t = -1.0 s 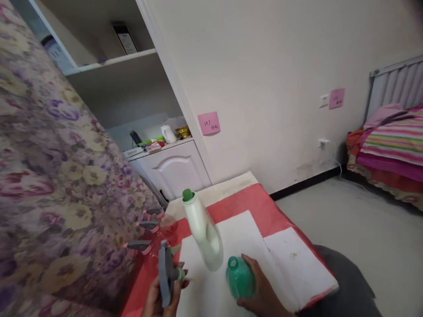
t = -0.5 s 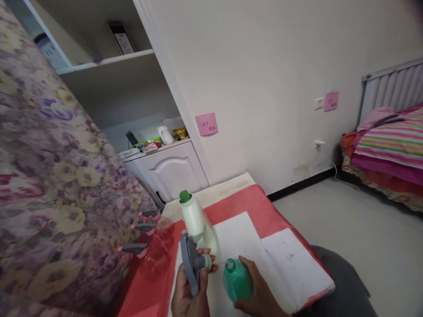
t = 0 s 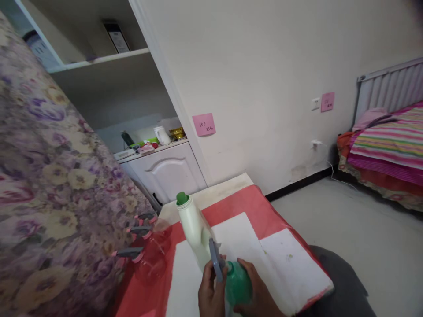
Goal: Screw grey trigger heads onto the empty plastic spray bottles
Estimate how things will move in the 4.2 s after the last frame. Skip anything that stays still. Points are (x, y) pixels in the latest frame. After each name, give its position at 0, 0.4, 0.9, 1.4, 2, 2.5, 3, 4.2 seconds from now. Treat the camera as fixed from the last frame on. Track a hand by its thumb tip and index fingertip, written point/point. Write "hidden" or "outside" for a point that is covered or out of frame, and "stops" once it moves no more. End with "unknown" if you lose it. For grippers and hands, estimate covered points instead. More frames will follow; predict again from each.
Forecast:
grey trigger spray head: (217, 260) (220, 256) (226, 259) (225, 258) (224, 261) (226, 263) (225, 259) (224, 256)
green plastic spray bottle: (238, 284) (238, 284) (240, 287) (237, 289) (233, 293) (236, 291) (234, 289) (234, 278)
left hand: (226, 267)/(221, 261) (228, 264)/(223, 257) (231, 269)/(228, 261) (230, 272)/(227, 261) (229, 280)/(226, 263) (229, 282)/(225, 262) (226, 266)/(228, 264) (223, 267)/(226, 272)
right hand: (239, 312)/(238, 262) (239, 311)/(238, 261) (242, 311)/(238, 262) (240, 282)/(237, 259) (232, 276)/(225, 270) (232, 277)/(226, 273) (232, 276)/(229, 273) (227, 275)/(228, 271)

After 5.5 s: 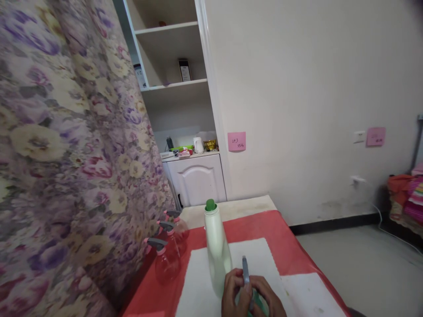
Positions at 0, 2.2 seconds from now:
grey trigger spray head: (246, 273) (248, 284)
green plastic spray bottle: (256, 304) outside
left hand: (248, 283)/(247, 291) outside/(240, 297)

